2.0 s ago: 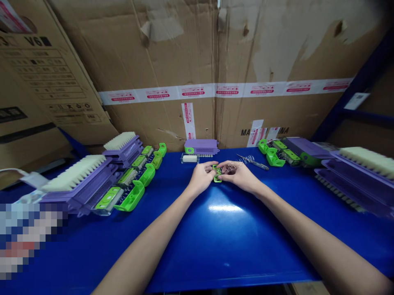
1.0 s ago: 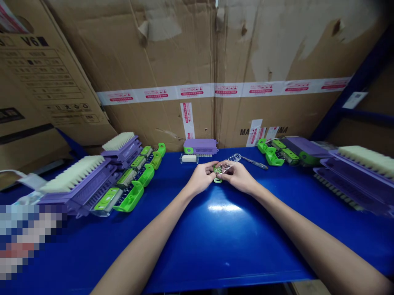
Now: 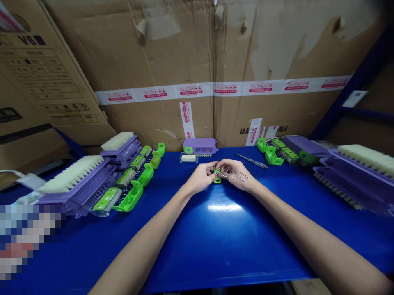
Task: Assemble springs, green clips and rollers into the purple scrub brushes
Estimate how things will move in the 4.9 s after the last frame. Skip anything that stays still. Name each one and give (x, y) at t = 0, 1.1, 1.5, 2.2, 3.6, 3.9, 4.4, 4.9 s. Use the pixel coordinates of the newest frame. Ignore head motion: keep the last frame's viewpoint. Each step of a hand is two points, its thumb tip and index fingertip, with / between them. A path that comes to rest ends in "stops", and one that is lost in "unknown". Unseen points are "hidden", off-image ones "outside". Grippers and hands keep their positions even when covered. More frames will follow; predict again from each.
green clip: (217, 174) (216, 168) (215, 169) (216, 170) (222, 168) (226, 165) (235, 161) (245, 156)
metal coil spring: (235, 175) (217, 161) (216, 166) (233, 159) (225, 154) (234, 149) (225, 151) (232, 148)
white roller: (188, 158) (188, 158) (188, 158) (188, 158) (177, 160) (170, 161) stops
clear plastic cap: (187, 156) (187, 156) (187, 156) (187, 156) (175, 158) (169, 159) (171, 157) (171, 157)
left hand: (220, 176)/(225, 164) (221, 175)/(218, 158) (222, 180)/(221, 163) (221, 178)/(217, 162) (200, 165)/(195, 160) (195, 164)/(189, 155) (199, 163)/(198, 146) (198, 162)/(199, 148)
right hand: (216, 175)/(216, 171) (217, 173)/(214, 166) (218, 172)/(213, 162) (217, 168)/(219, 164) (223, 171)/(223, 162) (228, 168)/(228, 157) (233, 158)/(234, 151) (245, 151)/(249, 141)

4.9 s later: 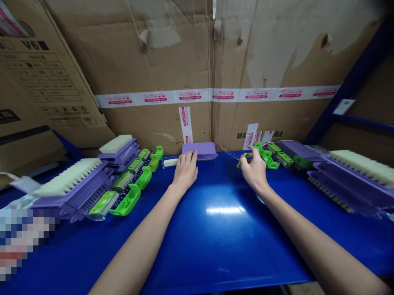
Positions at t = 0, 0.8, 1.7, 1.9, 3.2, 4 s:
purple scrub brush: (199, 151) (201, 152) (207, 157) (208, 157) (209, 156) (206, 158)
green clip: (243, 160) (244, 163) (234, 166) (231, 167) (220, 161) (210, 163)
metal coil spring: (230, 152) (228, 160) (227, 164) (226, 165) hidden hidden
left hand: (196, 166)/(197, 151) (196, 166)/(197, 155) (199, 169)/(204, 158) (202, 169)/(206, 152) (208, 169)/(212, 151) (205, 166)/(202, 155)
right hand: (242, 156)/(246, 145) (241, 154)/(243, 147) (231, 159)/(235, 151) (228, 162)/(233, 153) (219, 166)/(217, 148) (220, 167)/(211, 160)

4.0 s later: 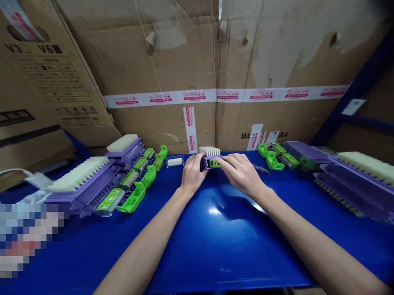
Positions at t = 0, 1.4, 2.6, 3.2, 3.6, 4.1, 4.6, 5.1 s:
purple scrub brush: (210, 158) (212, 159) (212, 159) (212, 159) (216, 162) (218, 163) stops
white roller: (175, 161) (175, 161) (175, 161) (175, 161) (175, 161) (180, 162) (186, 163) (179, 164)
clear plastic cap: (175, 159) (175, 159) (175, 159) (175, 159) (175, 159) (177, 160) (180, 162) (183, 163)
left hand: (209, 165)/(206, 154) (208, 167)/(206, 156) (208, 167)/(208, 156) (208, 167)/(207, 156) (209, 170)/(210, 157) (192, 157)/(190, 161) (191, 162)/(184, 157) (182, 147)/(181, 156)
right hand: (224, 167)/(215, 159) (223, 171)/(213, 168) (216, 175)/(214, 166) (218, 176)/(213, 167) (224, 172)/(219, 153) (227, 173)/(217, 156) stops

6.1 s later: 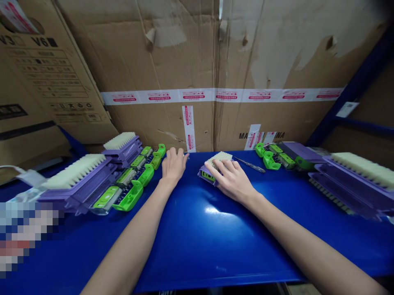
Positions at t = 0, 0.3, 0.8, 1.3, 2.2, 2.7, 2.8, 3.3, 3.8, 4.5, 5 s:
white roller: hidden hidden (185, 154) (198, 167) (200, 166) (200, 165) (200, 165) (199, 165) (197, 163) (198, 165) (199, 166)
left hand: (188, 154)/(182, 154) (187, 155)/(182, 154) (190, 153)/(186, 150) (202, 158)/(199, 158) (203, 161)/(199, 157) (203, 163)/(200, 156) (203, 163)/(200, 156) (203, 166)/(200, 157) (202, 163)/(199, 154) (203, 166)/(198, 157) (203, 167)/(199, 159)
right hand: (218, 178)/(205, 164) (206, 199)/(201, 168) (220, 183)/(215, 157) (223, 171)/(220, 152) (219, 174)/(220, 154) stops

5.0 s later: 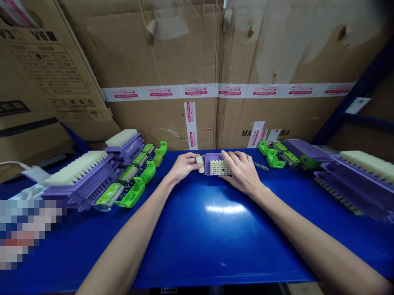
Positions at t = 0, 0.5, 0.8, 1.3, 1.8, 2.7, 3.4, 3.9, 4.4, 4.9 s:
clear plastic cap: hidden hidden hidden (181, 161) (181, 161) (187, 158) (192, 160) (192, 159) (197, 161) (200, 163)
left hand: (205, 165)/(201, 157) (206, 166)/(203, 156) (207, 164)/(204, 154) (202, 151)/(210, 158) (203, 150)/(210, 161) (187, 155)/(182, 157) (194, 165)/(189, 155) (194, 159)/(191, 158) (205, 161)/(199, 153) (205, 165)/(201, 154)

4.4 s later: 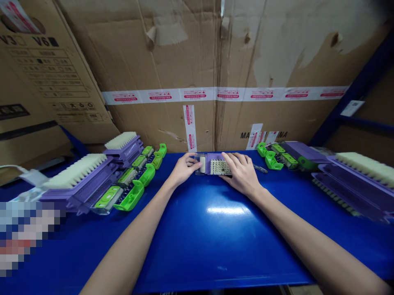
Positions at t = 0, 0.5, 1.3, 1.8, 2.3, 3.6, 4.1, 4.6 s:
purple scrub brush: (223, 165) (222, 167) (223, 167) (220, 167) (218, 169) stops
left hand: (204, 163)/(198, 155) (204, 167)/(200, 156) (205, 171)/(204, 159) (203, 169)/(200, 160) (206, 163)/(206, 160) (203, 156)/(196, 155) (195, 150)/(190, 153) (197, 155)/(200, 155)
right hand: (221, 172)/(222, 153) (219, 176)/(218, 156) (236, 157)/(236, 151) (230, 160)/(232, 150) (228, 162)/(229, 153) (226, 165)/(231, 148) (218, 182)/(227, 148) (217, 175)/(235, 147)

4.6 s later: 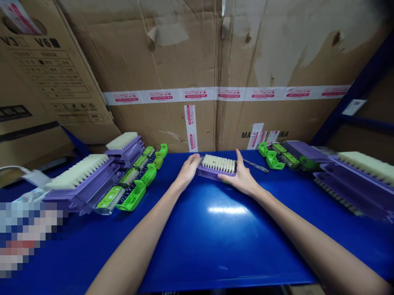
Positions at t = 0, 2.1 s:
left hand: (198, 155)/(201, 155) (192, 174)/(196, 178)

